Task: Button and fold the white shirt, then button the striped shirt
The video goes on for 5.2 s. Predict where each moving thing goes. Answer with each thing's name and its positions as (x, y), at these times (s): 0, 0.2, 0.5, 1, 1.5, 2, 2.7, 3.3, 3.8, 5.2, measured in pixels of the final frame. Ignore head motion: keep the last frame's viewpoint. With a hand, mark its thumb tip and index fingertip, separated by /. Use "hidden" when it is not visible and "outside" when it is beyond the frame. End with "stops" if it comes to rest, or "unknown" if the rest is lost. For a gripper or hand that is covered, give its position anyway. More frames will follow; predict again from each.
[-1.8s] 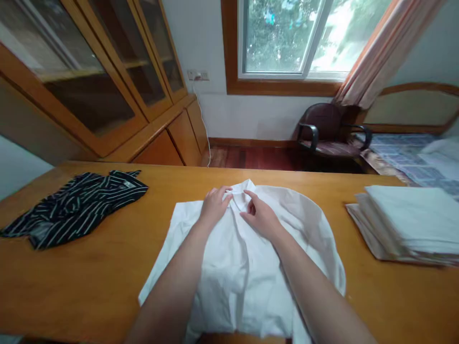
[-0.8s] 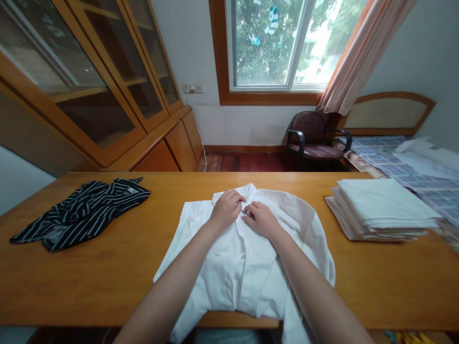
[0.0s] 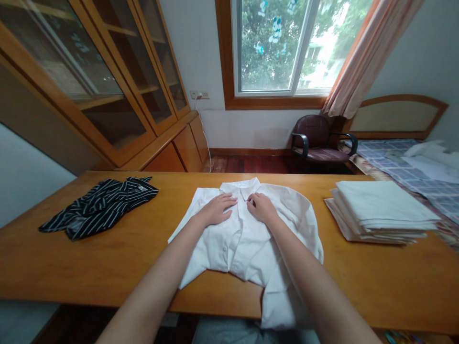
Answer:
left hand: (231, 211)/(240, 204) (233, 201)/(237, 203) (230, 203)/(238, 203) (238, 212)/(241, 210) (234, 204)/(237, 207) (238, 208)/(238, 209) stops
right hand: (249, 203)/(248, 202) (250, 202)/(249, 203) (251, 201)/(250, 204) (250, 202)/(250, 204) (241, 212)/(235, 214) (242, 209)/(245, 214) (245, 213)/(245, 213) (248, 213)/(249, 212) (248, 212)/(247, 215) (246, 211)/(245, 214)

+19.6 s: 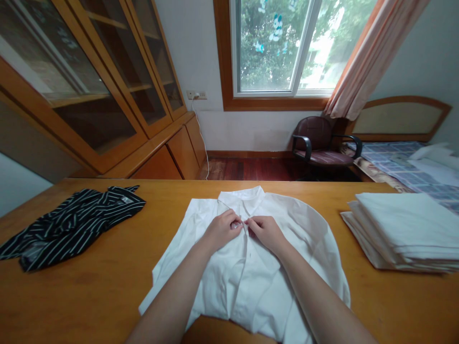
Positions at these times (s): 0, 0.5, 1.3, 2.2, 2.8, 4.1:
right hand: (248, 221)/(248, 235) (247, 225)/(242, 225) (246, 226)/(243, 226) (245, 226)/(244, 228) stops

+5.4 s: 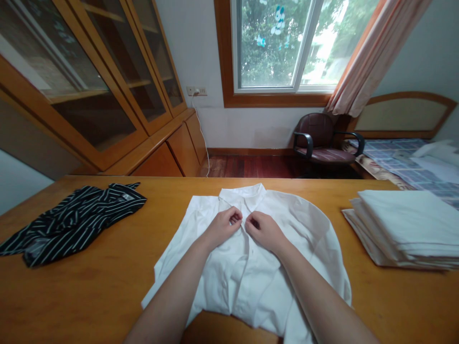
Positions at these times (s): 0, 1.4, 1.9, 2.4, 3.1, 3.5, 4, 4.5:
right hand: (248, 224)/(248, 228) (246, 223)/(248, 228) (246, 222)/(248, 228) (246, 222)/(248, 227) (247, 222)/(248, 227) (246, 221)/(247, 225) (249, 219)/(247, 220) (261, 209)/(258, 210)

